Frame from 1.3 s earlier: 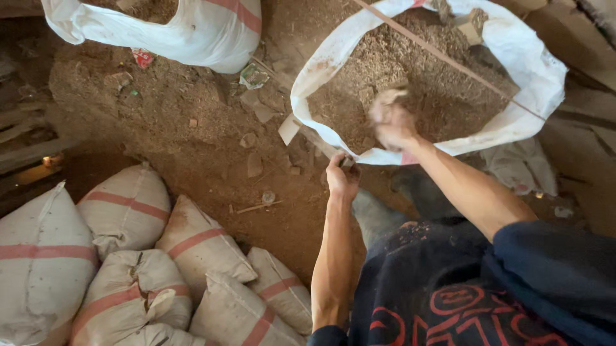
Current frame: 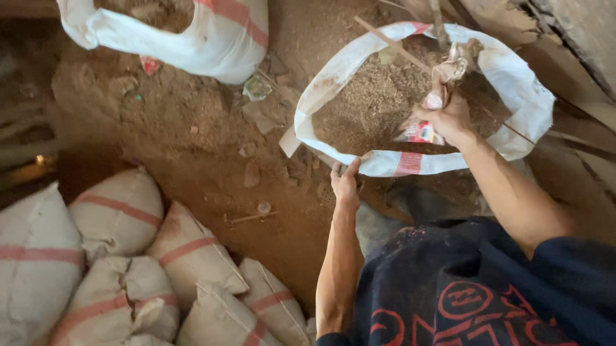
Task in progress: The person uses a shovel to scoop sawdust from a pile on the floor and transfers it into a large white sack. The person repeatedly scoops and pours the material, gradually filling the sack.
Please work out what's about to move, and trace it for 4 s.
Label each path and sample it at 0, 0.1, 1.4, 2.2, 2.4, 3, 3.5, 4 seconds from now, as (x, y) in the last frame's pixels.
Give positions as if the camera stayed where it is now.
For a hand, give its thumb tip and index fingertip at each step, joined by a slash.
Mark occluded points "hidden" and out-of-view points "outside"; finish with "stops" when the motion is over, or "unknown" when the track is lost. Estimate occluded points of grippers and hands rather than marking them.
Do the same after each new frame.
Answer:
open white sack of sawdust with red stripe: (421, 100) (423, 99) (440, 89) (440, 89) (440, 89) (474, 78) (458, 71) (450, 68)
bunch of crumpled wrappers and scraps: (435, 99) (440, 96) (567, 149) hidden hidden hidden hidden hidden
long thin wooden stick: (440, 79) (440, 79) (440, 79) (440, 79) (440, 79) (440, 79) (423, 34) outside
short wood scraps: (330, 161) (330, 160) (376, 178) (554, 242) (560, 219) (453, 220) (379, 144) (395, 133)
left hand: (357, 159)/(342, 159) (358, 160)/(345, 158) (384, 178)/(381, 183) (556, 227)/(559, 228) outside (472, 227)/(456, 214) (406, 134)/(386, 138) (414, 120)/(395, 129)
right hand: (417, 109)/(429, 98) (417, 114)/(430, 101) (564, 142)/(564, 144) (602, 164)/(581, 158) (529, 203)/(526, 184) (476, 156)/(482, 145) (460, 81)/(460, 75) (459, 57)/(457, 44)

